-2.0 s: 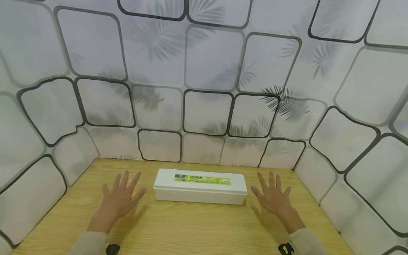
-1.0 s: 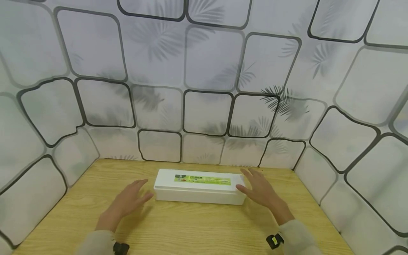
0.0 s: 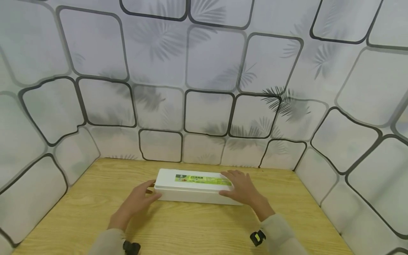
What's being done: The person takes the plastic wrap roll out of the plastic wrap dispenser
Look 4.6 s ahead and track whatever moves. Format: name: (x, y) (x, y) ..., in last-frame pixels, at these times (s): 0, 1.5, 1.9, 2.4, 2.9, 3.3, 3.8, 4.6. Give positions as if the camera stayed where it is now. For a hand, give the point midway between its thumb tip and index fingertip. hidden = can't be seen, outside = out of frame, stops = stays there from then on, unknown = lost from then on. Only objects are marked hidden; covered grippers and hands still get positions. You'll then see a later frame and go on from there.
white dispenser lid with green label: (201, 181) (201, 181) (201, 180) (201, 181) (203, 179) (207, 179) (211, 180) (218, 181)
right hand: (220, 182) (208, 186) (208, 186) (208, 186) (210, 185) (213, 185) (217, 186) (224, 188)

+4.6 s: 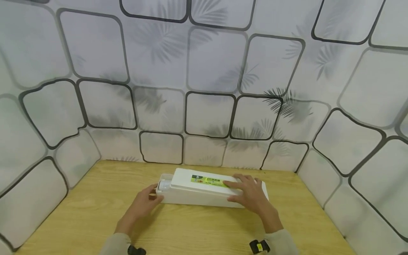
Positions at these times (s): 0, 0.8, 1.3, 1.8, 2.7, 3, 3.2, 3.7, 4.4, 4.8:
white dispenser lid with green label: (219, 183) (235, 179) (244, 177) (259, 177) (280, 181) (286, 184) (291, 185) (296, 191) (297, 198) (298, 199)
right hand: (226, 190) (240, 185) (249, 184) (262, 183) (283, 187) (288, 188) (291, 189) (296, 194) (294, 198) (296, 200)

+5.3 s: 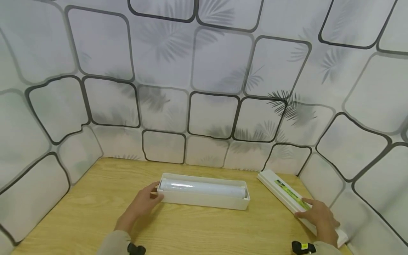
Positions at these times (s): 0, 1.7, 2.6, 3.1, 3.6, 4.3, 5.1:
right hand: (298, 205) (297, 200) (267, 193) (251, 192) (235, 188) (223, 188) (218, 190)

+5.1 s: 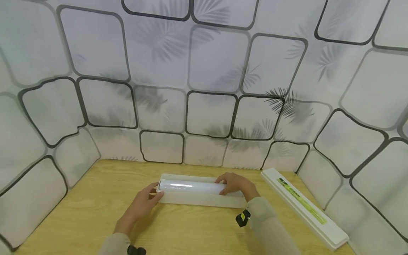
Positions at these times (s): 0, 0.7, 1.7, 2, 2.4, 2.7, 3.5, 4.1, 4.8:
plastic wrap roll: (202, 188) (201, 187) (202, 186) (207, 183) (216, 177) (224, 177) (245, 181) (259, 183) (268, 183)
right hand: (217, 189) (214, 189) (214, 184) (219, 181) (227, 178) (237, 178) (256, 184) (270, 188) (276, 189)

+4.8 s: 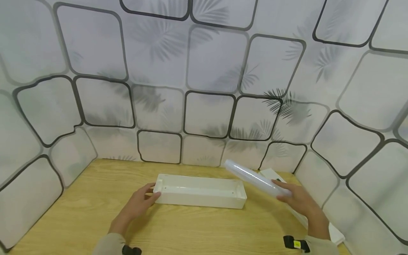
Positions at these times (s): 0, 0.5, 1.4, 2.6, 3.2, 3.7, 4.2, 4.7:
plastic wrap roll: (265, 183) (265, 182) (262, 188) (259, 193) stops
right hand: (273, 190) (274, 188) (270, 190) (266, 197) stops

